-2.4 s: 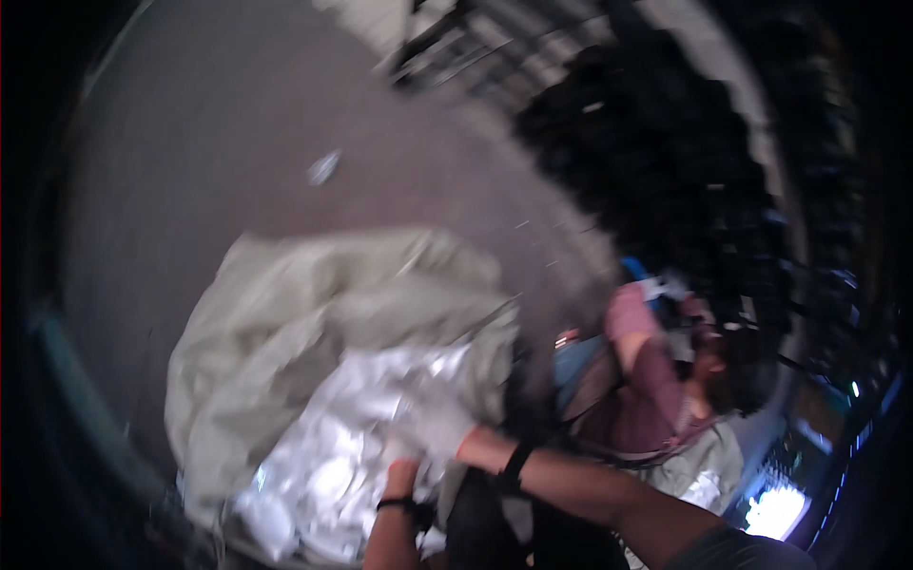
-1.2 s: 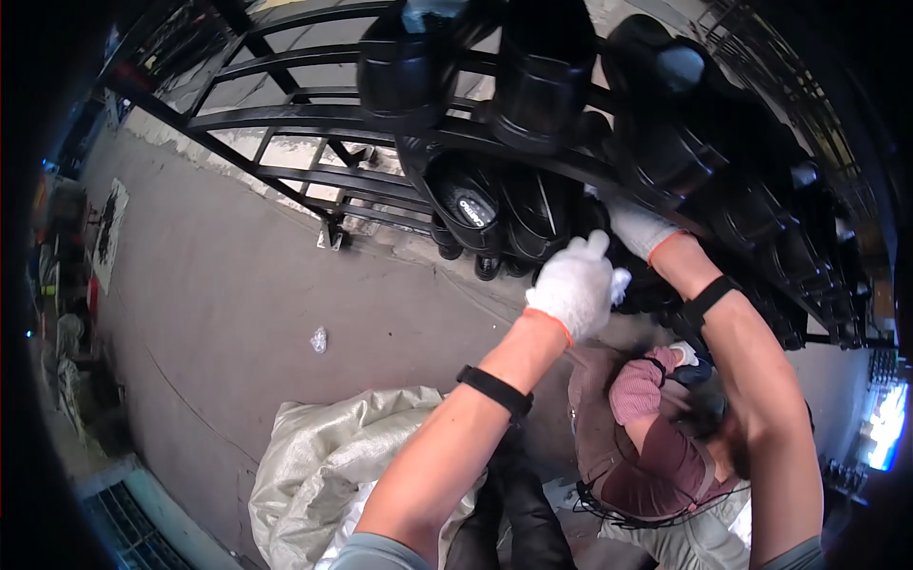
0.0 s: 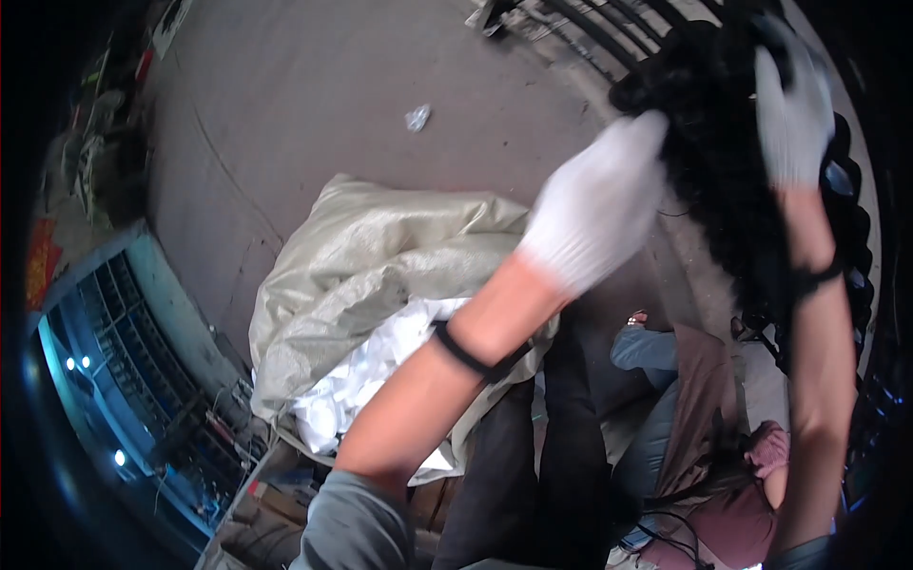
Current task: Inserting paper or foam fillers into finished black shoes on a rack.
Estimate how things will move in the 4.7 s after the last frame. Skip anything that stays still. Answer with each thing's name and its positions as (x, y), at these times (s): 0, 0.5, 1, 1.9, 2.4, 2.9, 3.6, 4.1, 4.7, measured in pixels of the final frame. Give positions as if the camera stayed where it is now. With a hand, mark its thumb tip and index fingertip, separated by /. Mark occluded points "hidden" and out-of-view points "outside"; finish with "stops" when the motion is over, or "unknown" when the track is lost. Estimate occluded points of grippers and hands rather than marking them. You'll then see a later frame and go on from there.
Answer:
white foam shoe filler: hidden hidden hidden (412, 329) (693, 152) (694, 116) (693, 73) stops
white foam shoe filler: hidden hidden hidden hidden (607, 177) (617, 144) (746, 223) (753, 191) (757, 159)
left hand: (653, 177)/(659, 127) (477, 354)/(469, 342) (448, 355)/(425, 338) (453, 297)/(447, 269) (648, 153)/(655, 109) (653, 115)/(657, 83) (729, 261)/(759, 246) (739, 177)/(740, 173) (447, 355)/(429, 334)
right hand: (764, 53)/(769, 32) (519, 341)/(526, 337) (506, 356)/(501, 315) (423, 326)/(410, 308) (703, 176)/(708, 152) (688, 30)/(696, 21) (752, 243)/(763, 212) (752, 139)/(754, 134) (471, 313)/(465, 302)

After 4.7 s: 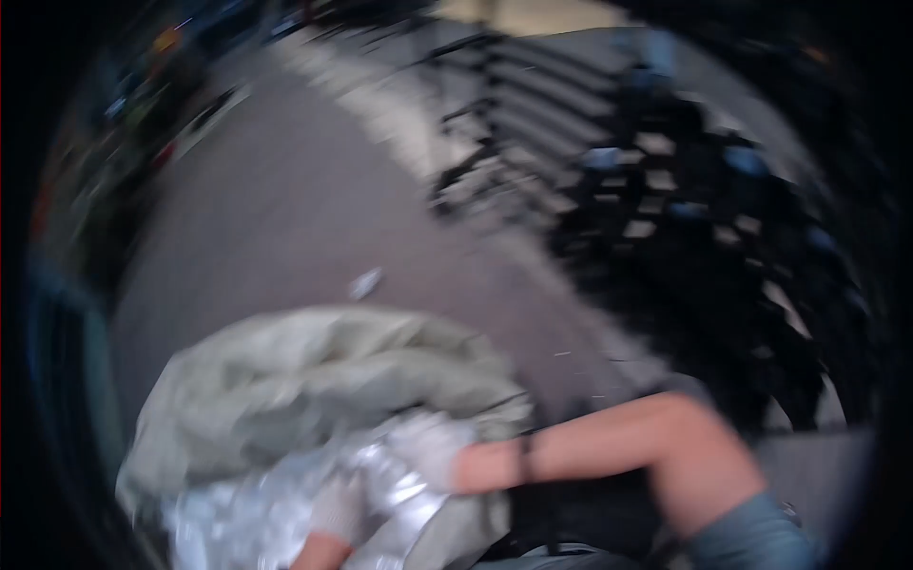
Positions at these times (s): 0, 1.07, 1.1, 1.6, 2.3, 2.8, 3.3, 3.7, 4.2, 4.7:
white foam shoe filler: hidden (712, 335) (711, 333) (727, 317) hidden hidden (787, 329) stops
white foam shoe filler: hidden hidden hidden hidden hidden (443, 429) (528, 365) (777, 426) (805, 394) (819, 375)
white foam shoe filler: hidden hidden hidden hidden hidden hidden hidden (699, 466) (785, 414) (756, 454)
left hand: (381, 514)/(359, 484) (723, 324)/(721, 315) (726, 322)/(724, 312) (728, 303)/(728, 289) (752, 382)/(764, 353) (403, 462)/(391, 449) (397, 460)/(392, 437) (724, 451)/(737, 420) (778, 416)/(784, 401) (758, 451)/(778, 443)
right hand: (414, 461)/(407, 450) (764, 318)/(766, 310) (769, 312)/(770, 305) (736, 285)/(740, 278) (771, 333)/(773, 328) (525, 429)/(491, 403) (539, 398)/(522, 347) (771, 438)/(769, 412) (805, 379)/(805, 367) (762, 447)/(755, 436)

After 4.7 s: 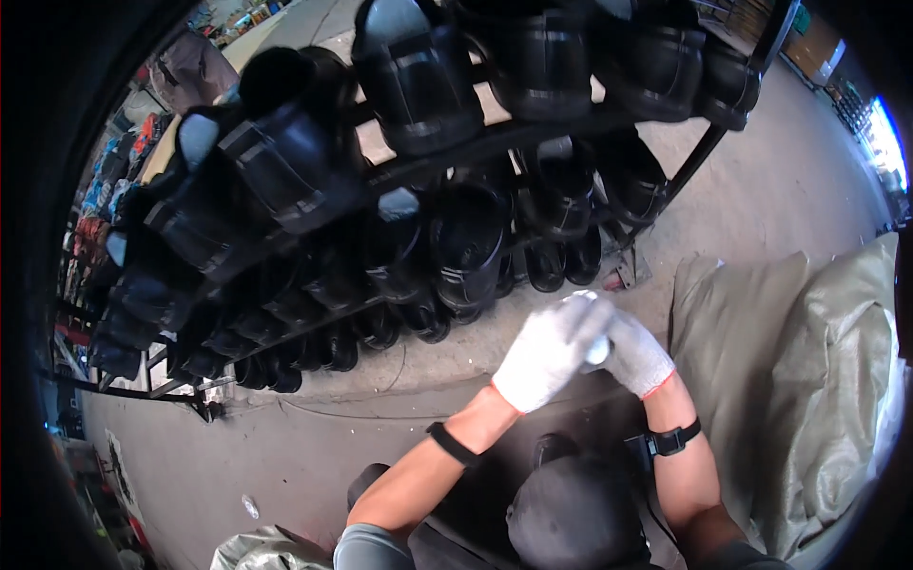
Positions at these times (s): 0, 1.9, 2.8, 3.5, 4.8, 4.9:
white foam shoe filler: hidden outside (476, 284) hidden hidden hidden
white foam shoe filler: hidden outside (486, 369) (448, 276) hidden hidden
left hand: (586, 341)/(603, 301) outside (479, 362)/(471, 347) (480, 336)/(468, 309) (400, 340)/(395, 333) (403, 344)/(397, 336)
right hand: (596, 316)/(579, 306) outside/(213, 558) (490, 261)/(491, 249) (455, 272)/(443, 255) (364, 279)/(360, 266) (369, 273)/(365, 261)

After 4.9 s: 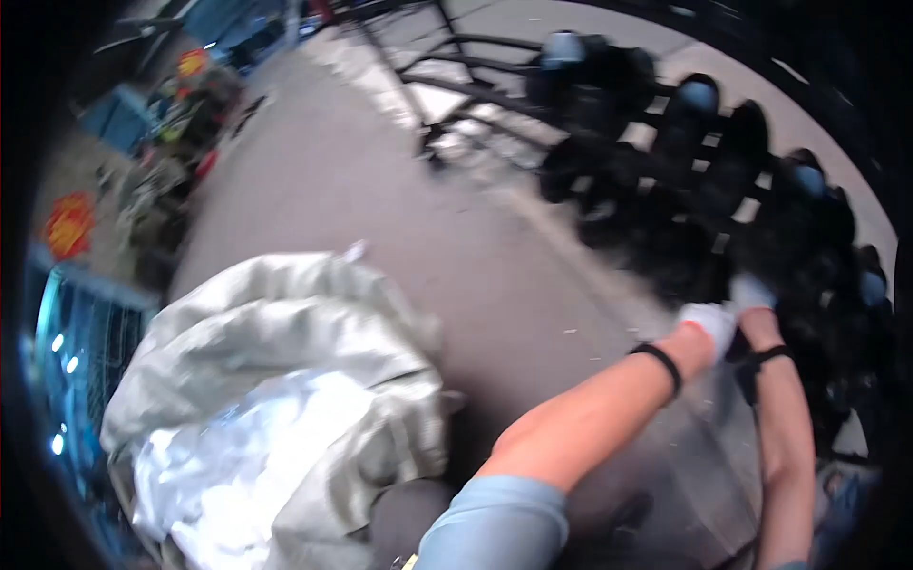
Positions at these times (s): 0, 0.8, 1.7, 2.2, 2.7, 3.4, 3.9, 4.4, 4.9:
white foam shoe filler: hidden (354, 402) (713, 272) hidden hidden hidden hidden hidden hidden
white foam shoe filler: hidden hidden (562, 317) (672, 297) (654, 208) (660, 200) (663, 194) (663, 194) hidden
white foam shoe filler: hidden hidden hidden hidden hidden hidden (294, 391) (585, 174) hidden
left hand: (724, 338)/(723, 326) (361, 420)/(357, 386) (536, 317)/(563, 291) (657, 296)/(663, 286) (651, 263)/(648, 245) (328, 420)/(321, 377) (297, 434)/(281, 371) (539, 173)/(546, 176) (558, 202)/(561, 194)
right hand: (746, 256)/(747, 244) (337, 408)/(343, 387) (732, 296)/(735, 276) (709, 243)/(712, 226) (675, 229)/(676, 225) (464, 323)/(440, 309) (313, 376)/(298, 337) (582, 192)/(598, 168) (566, 156)/(575, 151)

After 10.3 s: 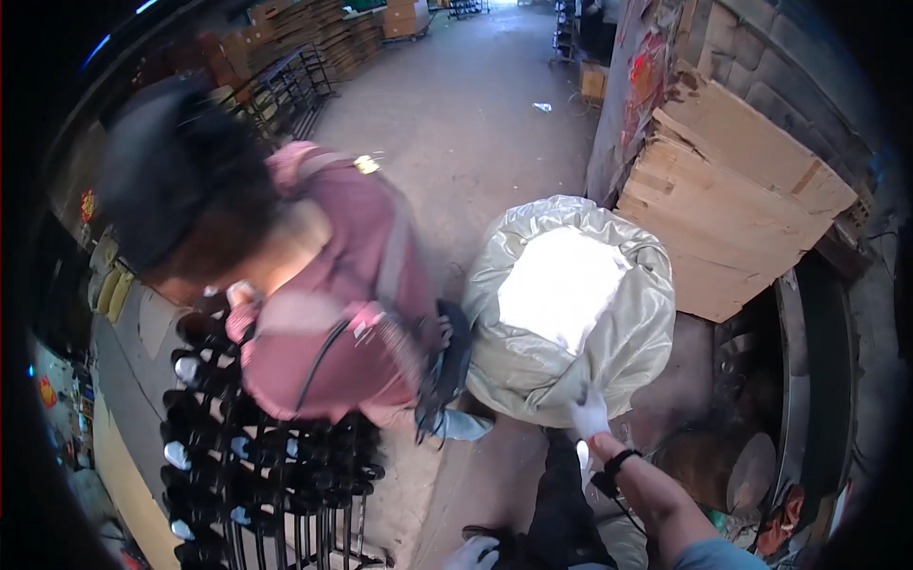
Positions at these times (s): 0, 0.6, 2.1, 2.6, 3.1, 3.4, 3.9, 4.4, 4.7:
white foam shoe filler: hidden hidden outside (171, 473) (157, 491) (158, 485) (161, 475) (164, 464) (164, 464)
white foam shoe filler: hidden hidden hidden hidden hidden hidden hidden (590, 298) (470, 430)
left hand: (493, 553)/(493, 544) (567, 372)/(549, 370) outside (179, 496)/(188, 490) (220, 497)/(216, 488) (420, 540)/(416, 527) (580, 315)/(565, 300) (599, 299)/(596, 286) (405, 492)/(393, 451)
right hand: (564, 403)/(574, 387) (592, 366)/(595, 358) (195, 558)/(171, 552) (157, 483)/(152, 467) (183, 495)/(168, 486) (506, 460)/(502, 454) (601, 319)/(597, 301) (598, 296)/(590, 276) (499, 433)/(450, 418)

